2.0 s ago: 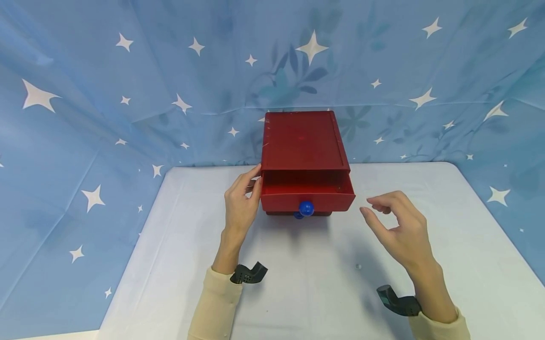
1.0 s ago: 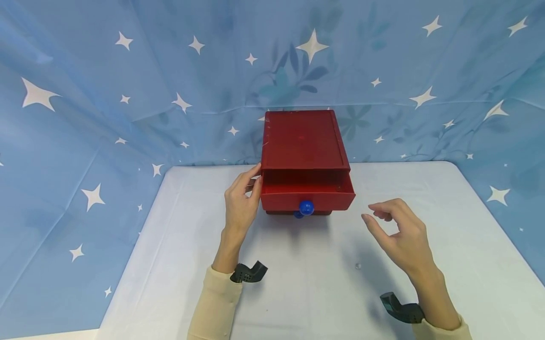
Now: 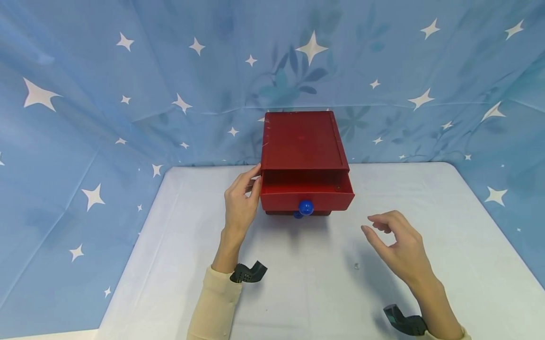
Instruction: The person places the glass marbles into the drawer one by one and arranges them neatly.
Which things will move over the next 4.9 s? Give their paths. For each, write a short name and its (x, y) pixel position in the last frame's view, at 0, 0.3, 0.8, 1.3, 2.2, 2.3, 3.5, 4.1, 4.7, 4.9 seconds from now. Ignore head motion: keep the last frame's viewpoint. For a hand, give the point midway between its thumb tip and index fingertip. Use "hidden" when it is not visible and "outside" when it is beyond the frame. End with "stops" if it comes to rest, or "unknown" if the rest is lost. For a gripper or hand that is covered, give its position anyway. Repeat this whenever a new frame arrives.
right hand: (371, 227) (371, 231) (370, 239) (368, 248) (364, 260) (364, 261) (361, 269) stops

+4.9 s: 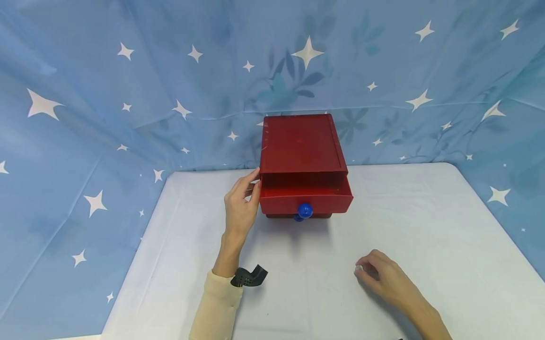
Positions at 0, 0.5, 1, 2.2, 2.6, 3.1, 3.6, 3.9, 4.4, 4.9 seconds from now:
clear glass marble: (359, 268) (358, 261) (358, 258) (356, 244) (355, 241) (355, 237) (356, 234) (356, 230) (355, 223) (353, 212)
right hand: (362, 271) (362, 266) (360, 262) (358, 248) (357, 245) (355, 241) (357, 236) (358, 233) (359, 226) (358, 215)

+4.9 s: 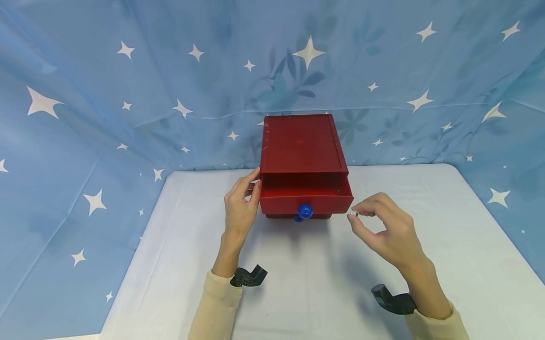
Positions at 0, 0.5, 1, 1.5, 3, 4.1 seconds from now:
clear glass marble: (353, 212) (349, 206) (349, 193) (347, 189) hidden hidden
right hand: (358, 216) (354, 207) (352, 196) (349, 191) (350, 188) (364, 190)

